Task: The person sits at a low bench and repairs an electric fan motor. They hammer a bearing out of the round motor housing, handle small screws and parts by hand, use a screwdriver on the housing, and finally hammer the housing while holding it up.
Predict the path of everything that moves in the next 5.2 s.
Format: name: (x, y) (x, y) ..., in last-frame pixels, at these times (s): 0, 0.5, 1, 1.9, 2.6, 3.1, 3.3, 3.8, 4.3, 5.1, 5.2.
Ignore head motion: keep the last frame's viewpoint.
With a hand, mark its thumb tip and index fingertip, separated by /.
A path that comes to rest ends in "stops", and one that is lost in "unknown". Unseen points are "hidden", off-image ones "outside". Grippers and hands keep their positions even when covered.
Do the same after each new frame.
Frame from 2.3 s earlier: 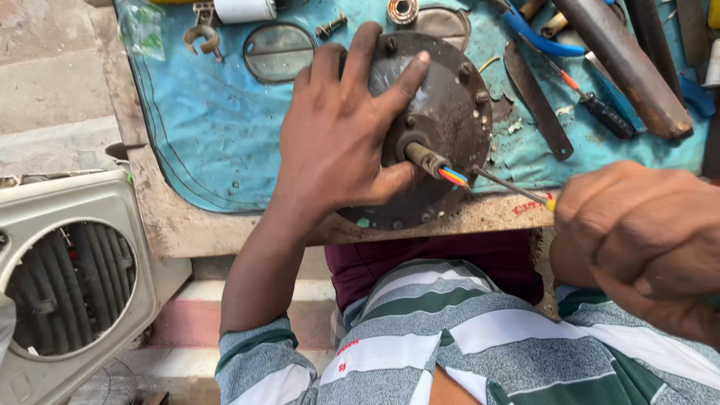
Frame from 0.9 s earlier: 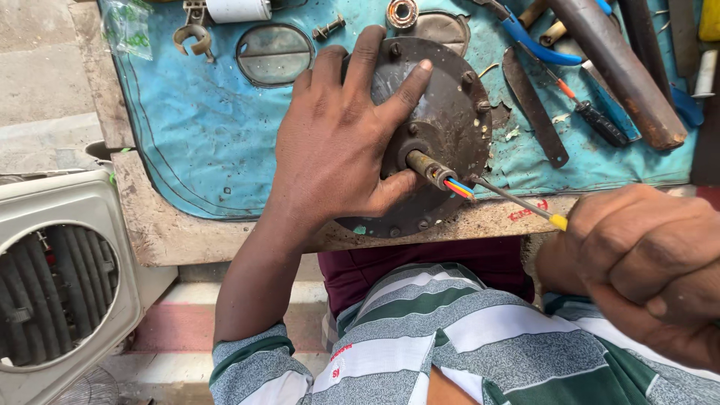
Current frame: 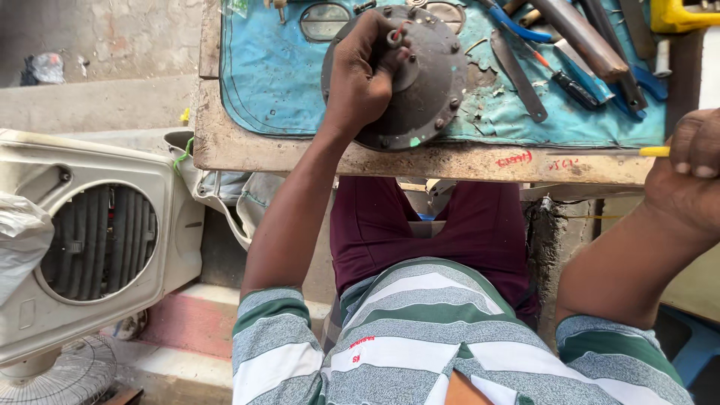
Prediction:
round dark fan motor housing: (395, 79) (395, 79) (392, 83) (395, 92) (403, 90) (404, 93) stops
green and yellow screwdriver: (655, 151) (648, 164) (585, 132) (524, 48) (527, 59) (523, 65) (524, 82) (506, 76) (521, 73) (522, 92) (517, 91)
left hand: (403, 49)/(399, 42) (383, 50)/(392, 21) (406, 43)/(375, 49) (404, 155)/(403, 44) (408, 155)/(426, 39) (408, 159)/(427, 48) (403, 153)/(436, 46) (405, 156)/(434, 50) (399, 152)/(439, 48) (406, 154)/(443, 52) (406, 154)/(447, 52)
right hand: outside outside/(716, 188) outside/(682, 106) (638, 20)/outside (615, 35)/(559, 69) outside/(604, 19) (614, 85)/(597, 104) (577, 79)/(537, 112) (625, 63)/(590, 104) (635, 86)/(591, 103) (607, 103)/(605, 106)

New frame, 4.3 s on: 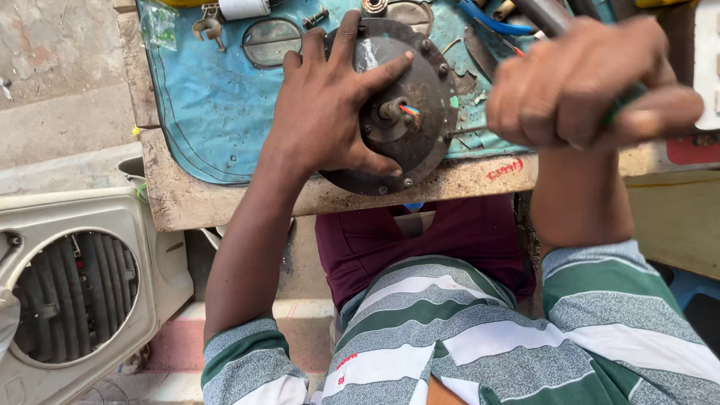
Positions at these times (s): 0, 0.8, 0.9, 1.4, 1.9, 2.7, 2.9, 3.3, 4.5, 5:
round dark fan motor housing: (379, 107) (381, 110) (381, 109) (385, 111) (382, 109) (384, 111) (384, 110) (383, 110) (370, 101) (364, 98)
green and yellow screwdriver: (518, 124) (508, 118) (502, 121) (512, 146) (522, 139) (511, 140) (517, 154) (531, 173) (477, 68) (450, 83)
left hand: (381, 173)/(408, 57) (388, 177)/(414, 63) (388, 177)/(418, 63) (395, 181)/(419, 64) (396, 177)/(417, 63) (401, 146)/(417, 64) (400, 149)/(415, 66) (396, 156)/(416, 66) (385, 38)/(378, 37) (277, 15)/(339, 2)
right hand: (651, 132)/(601, 154) (654, 138)/(594, 135) (627, 169)/(613, 144) (650, 218)/(613, 206) (631, 184)/(639, 162) (600, 213)/(634, 190) (589, 225)/(638, 210) (601, 234)/(637, 230) (457, 122)/(469, 104) (399, 160)/(420, 108)

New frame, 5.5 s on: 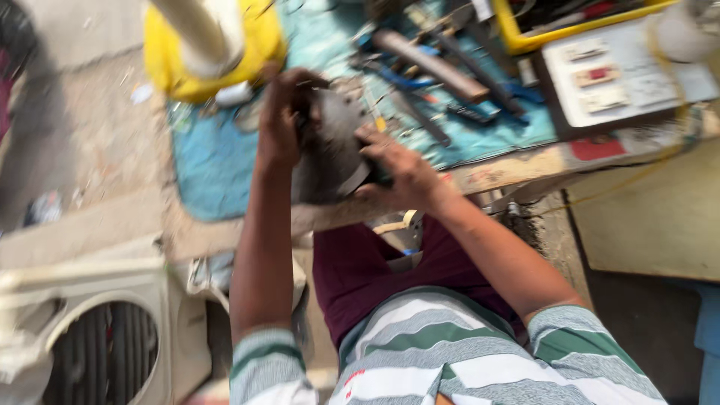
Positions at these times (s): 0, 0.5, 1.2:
left hand: (265, 73)/(320, 88) (308, 98)/(308, 124) (336, 126)/(293, 93)
right hand: (358, 191)/(363, 151) (368, 187)/(358, 150) (366, 175)/(369, 142)

